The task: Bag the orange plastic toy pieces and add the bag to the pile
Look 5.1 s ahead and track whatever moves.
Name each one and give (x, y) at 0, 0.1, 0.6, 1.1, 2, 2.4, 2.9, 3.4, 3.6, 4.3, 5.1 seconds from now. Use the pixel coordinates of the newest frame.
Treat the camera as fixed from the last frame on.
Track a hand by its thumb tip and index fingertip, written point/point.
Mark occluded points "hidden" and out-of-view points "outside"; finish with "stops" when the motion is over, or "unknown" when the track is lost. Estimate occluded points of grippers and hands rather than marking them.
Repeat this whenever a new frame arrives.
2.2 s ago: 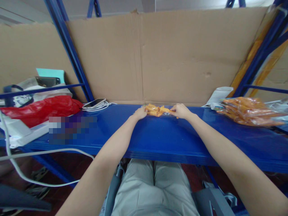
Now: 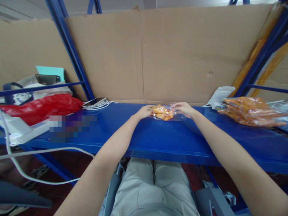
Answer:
clear bag of orange toy pieces: (163, 112) (163, 112) (162, 113) (161, 112) (162, 112) (159, 111) (158, 117) (160, 120) (160, 119) (162, 123) (161, 122)
left hand: (152, 109)/(155, 108) (152, 109)/(155, 108) (146, 109)/(148, 110) (146, 108)/(148, 110) (151, 109)/(154, 108) (152, 109)/(150, 108) (150, 107)/(149, 109) (151, 109)/(151, 110) (151, 108)/(152, 110) (151, 111)/(151, 110) (151, 112)/(153, 109)
right hand: (172, 110)/(171, 108) (172, 110)/(172, 108) (170, 113)/(173, 111) (167, 111)/(172, 108) (170, 108)/(170, 111) (166, 110)/(168, 111) (174, 105)/(179, 108) (171, 110)/(171, 111) (170, 108)/(171, 107) (167, 109)/(166, 109) (168, 112)/(167, 110)

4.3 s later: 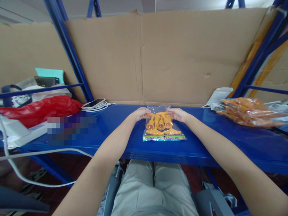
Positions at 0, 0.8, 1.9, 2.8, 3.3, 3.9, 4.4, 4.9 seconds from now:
clear bag of orange toy pieces: (161, 124) (161, 124) (162, 124) (164, 126) (163, 127) (163, 129) (163, 131) (162, 134)
left hand: (151, 113)/(150, 111) (150, 113)/(152, 111) (146, 116)/(150, 118) (153, 114)/(156, 113) (162, 115)/(158, 116) (165, 117)/(163, 117) (167, 119)/(165, 116) (163, 116)/(166, 115)
right hand: (166, 110)/(166, 111) (167, 114)/(166, 111) (174, 115)/(172, 116) (166, 112)/(164, 111) (162, 116)/(163, 115) (162, 112)/(170, 118) (162, 115)/(167, 122) (163, 119)/(168, 125)

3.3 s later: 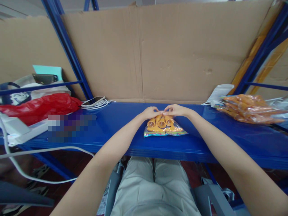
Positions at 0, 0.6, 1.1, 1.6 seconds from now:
clear bag of orange toy pieces: (163, 125) (163, 126) (163, 128) (162, 131)
left hand: (162, 112)/(158, 113) (165, 115)/(163, 114) (167, 116)/(165, 113) (163, 113)/(166, 112)
right hand: (161, 113)/(163, 112) (162, 109)/(170, 115) (162, 112)/(166, 119) (163, 117)/(168, 122)

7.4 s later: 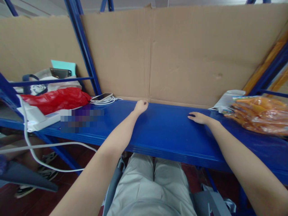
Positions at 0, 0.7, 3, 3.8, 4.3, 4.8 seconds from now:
clear bag of orange toy pieces: (262, 106) (262, 106) hidden hidden (233, 97) (179, 110)
left hand: (146, 104)/(148, 105) (150, 107)/(152, 110) stops

